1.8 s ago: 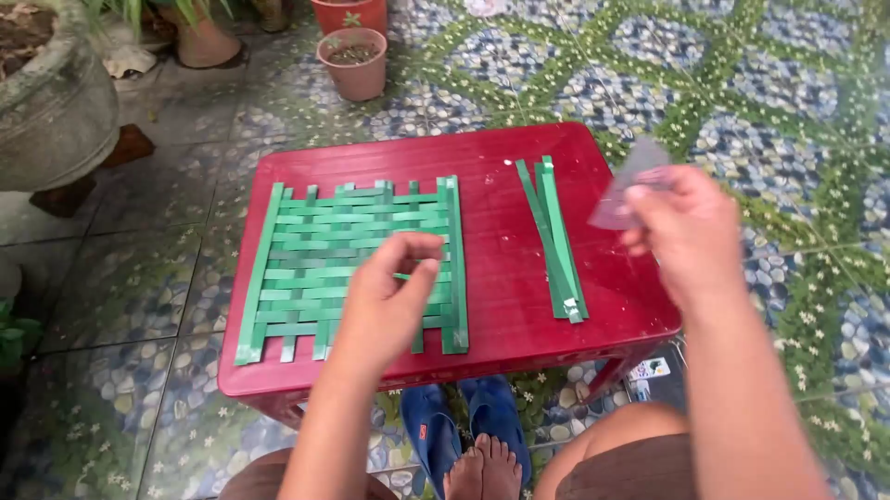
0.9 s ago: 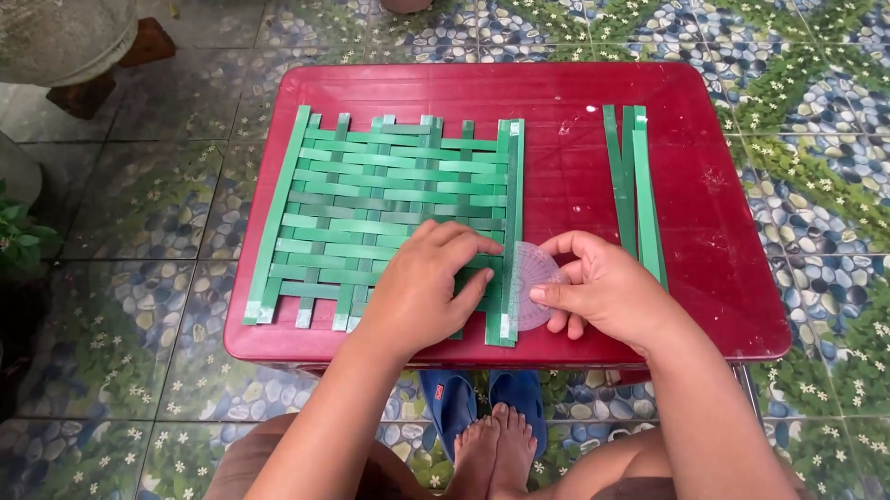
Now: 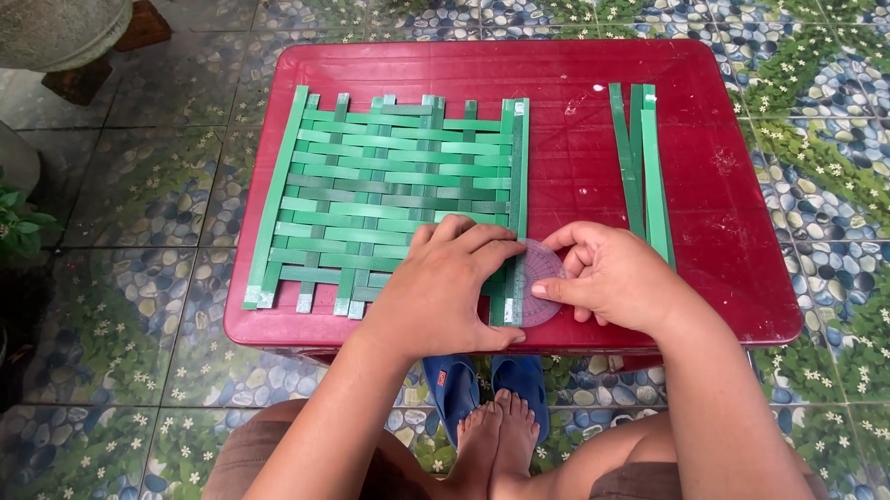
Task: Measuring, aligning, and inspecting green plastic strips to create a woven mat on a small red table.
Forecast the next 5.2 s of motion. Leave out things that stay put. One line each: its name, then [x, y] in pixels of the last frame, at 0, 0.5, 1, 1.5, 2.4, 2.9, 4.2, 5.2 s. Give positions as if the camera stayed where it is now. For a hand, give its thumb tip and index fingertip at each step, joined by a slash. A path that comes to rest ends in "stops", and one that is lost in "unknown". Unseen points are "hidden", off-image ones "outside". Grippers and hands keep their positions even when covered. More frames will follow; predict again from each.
left hand: [522, 341]/[515, 252] [513, 328]/[516, 260] [506, 316]/[515, 258] [510, 324]/[516, 257] [503, 318]/[513, 256] [504, 316]/[514, 256] [507, 316]/[515, 252] [517, 298]/[516, 242]

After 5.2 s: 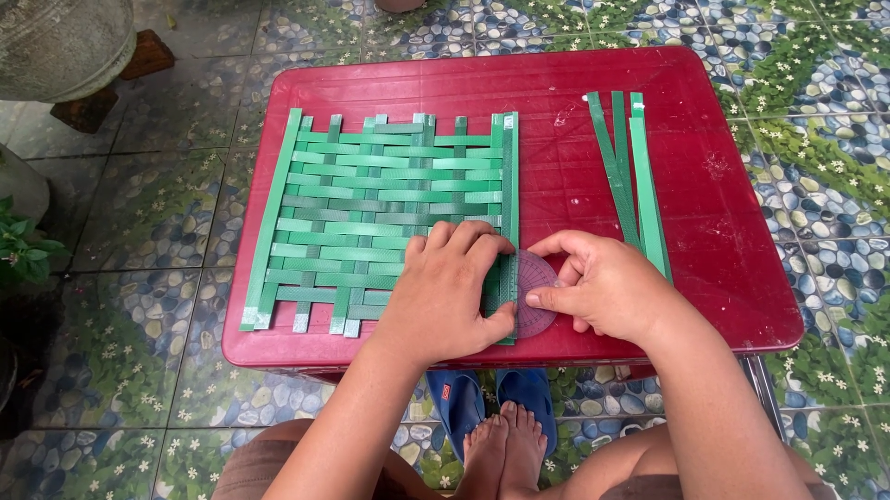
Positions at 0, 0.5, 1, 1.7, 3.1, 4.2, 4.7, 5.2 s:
translucent purple protractor: [530, 293] [531, 294] [536, 290] [532, 290] [531, 294] [532, 294] [566, 231] [532, 203]
left hand: [510, 310]/[507, 254] [511, 311]/[508, 256] [505, 310]/[508, 252] [501, 321]/[505, 254] [492, 276]/[505, 241] [506, 295]/[505, 245] stops
right hand: [537, 301]/[533, 257] [534, 301]/[532, 257] [541, 297]/[538, 252] [534, 298]/[533, 250] [530, 303]/[528, 263] [531, 303]/[527, 265] [576, 234]/[572, 211] [533, 202]/[532, 169]

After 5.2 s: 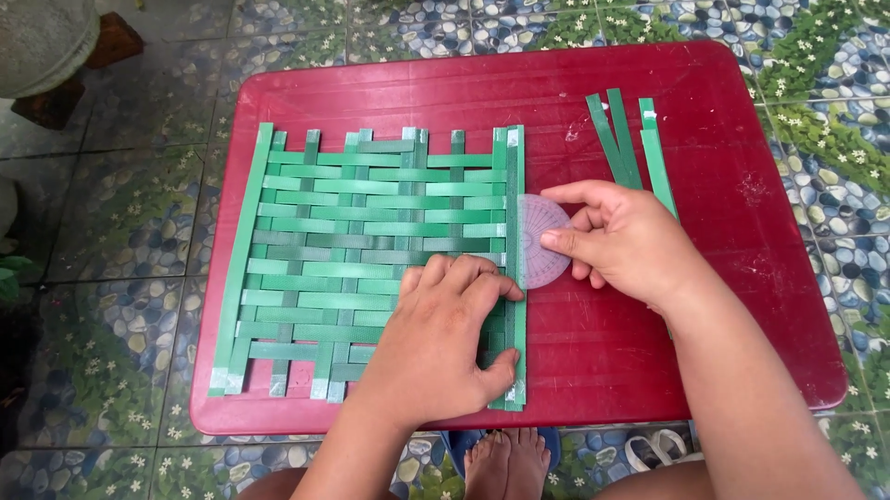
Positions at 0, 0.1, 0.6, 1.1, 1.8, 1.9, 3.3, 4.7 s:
translucent purple protractor: [541, 240] [541, 246] [544, 249] [549, 251] [553, 251] [553, 252] [555, 160] [732, 287]
bunch of green plastic strips: [640, 174] [640, 174] [640, 174] [640, 174] [640, 174] [640, 174] [640, 174] [617, 231]
left hand: [511, 360]/[512, 299] [511, 360]/[512, 300] [514, 363]/[515, 302] [519, 282]/[514, 234] [528, 256]/[518, 211] [529, 258]/[517, 212] [526, 259]/[518, 214] [463, 324]/[478, 312]
right hand: [543, 241]/[541, 198] [544, 248]/[540, 204] [543, 250]/[540, 211] [547, 251]/[547, 210] [547, 253]/[545, 212] [552, 247]/[548, 208] [560, 147]/[568, 118] [640, 309]/[650, 285]

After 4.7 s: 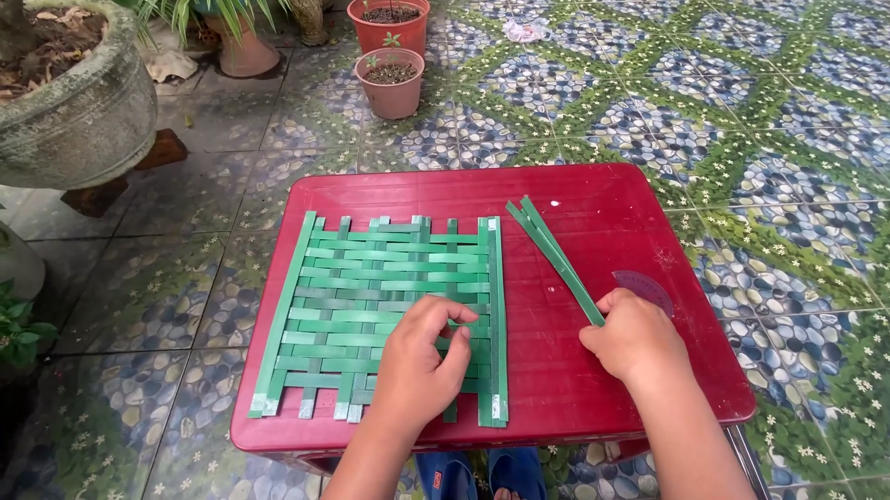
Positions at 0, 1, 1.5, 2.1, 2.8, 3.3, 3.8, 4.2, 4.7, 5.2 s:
bunch of green plastic strips: [570, 278] [499, 297] [464, 319] [460, 342] [396, 339] [352, 319] [344, 323] [348, 318] stops
single green plastic strip: hidden hidden hidden [461, 321] [468, 327] [470, 330] [479, 294] [475, 281] stops
left hand: [462, 331]/[472, 324] [455, 312]/[460, 278] [462, 309]/[474, 307] [444, 297]/[468, 305] [378, 283]/[390, 273] [355, 272]/[352, 294] [337, 273]/[348, 280] [334, 274]/[347, 265] [342, 272]/[351, 270] [349, 274]/[356, 259]
right hand: [589, 329]/[596, 315] [528, 347]/[503, 346] [489, 354]/[472, 380] [482, 354]/[476, 398] [496, 368]/[478, 410] [543, 365]/[514, 373] [583, 319]/[559, 292] [584, 311]/[566, 284] [585, 306]/[568, 274] [591, 302]/[574, 273]

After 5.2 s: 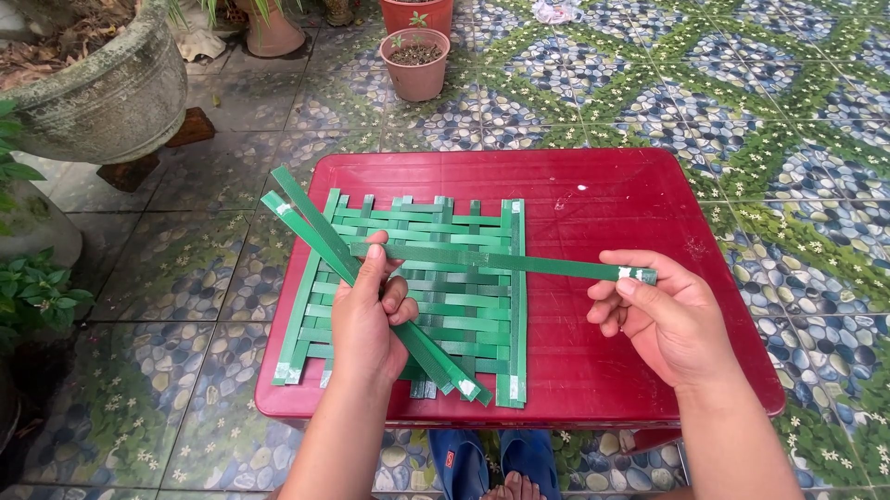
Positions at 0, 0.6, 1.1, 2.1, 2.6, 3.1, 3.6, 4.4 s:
single green plastic strip: [503, 261] [505, 259] [507, 257] [505, 264] [506, 265] [506, 265] [531, 263] [511, 270]
left hand: [375, 249]/[383, 235] [378, 249]/[384, 236] [379, 248]/[385, 236] [377, 255]/[379, 231] [381, 250]/[383, 233] [382, 249]/[387, 234] [405, 256]/[398, 236] [380, 248]/[385, 260]
right hand: [619, 286]/[603, 256] [620, 284]/[604, 255] [620, 282]/[605, 255] [606, 291]/[607, 264] [616, 277]/[606, 250] [620, 275]/[608, 247] [656, 267]/[646, 245] [629, 287]/[606, 273]

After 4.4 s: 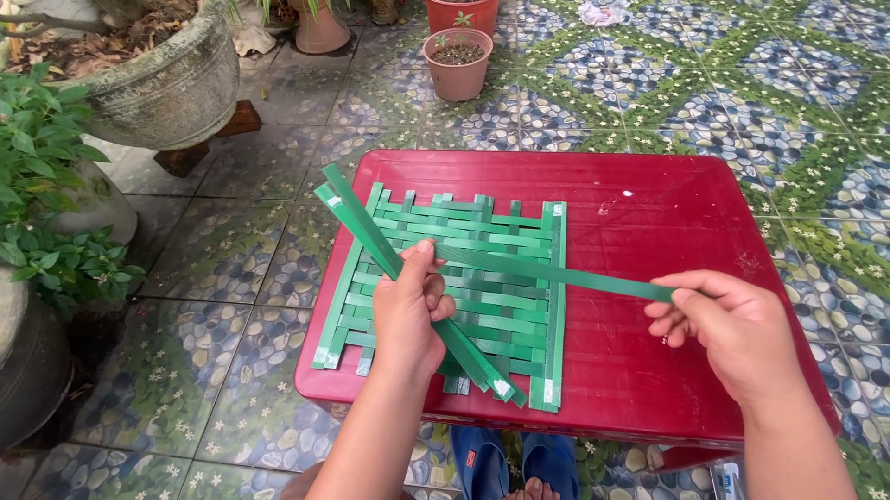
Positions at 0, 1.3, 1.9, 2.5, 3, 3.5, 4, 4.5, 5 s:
left hand: [425, 243]/[428, 254] [411, 238]/[429, 234] [409, 239]/[427, 242] [412, 239]/[411, 256] [417, 242]/[412, 255] [405, 240]/[429, 257] stops
right hand: [677, 298]/[653, 282] [666, 304]/[631, 293] [672, 305]/[638, 287] [673, 295]/[646, 275] [670, 297]/[647, 276] [676, 291]/[654, 273] [666, 300]/[643, 287] [674, 304]/[648, 280] [686, 302]/[655, 276]

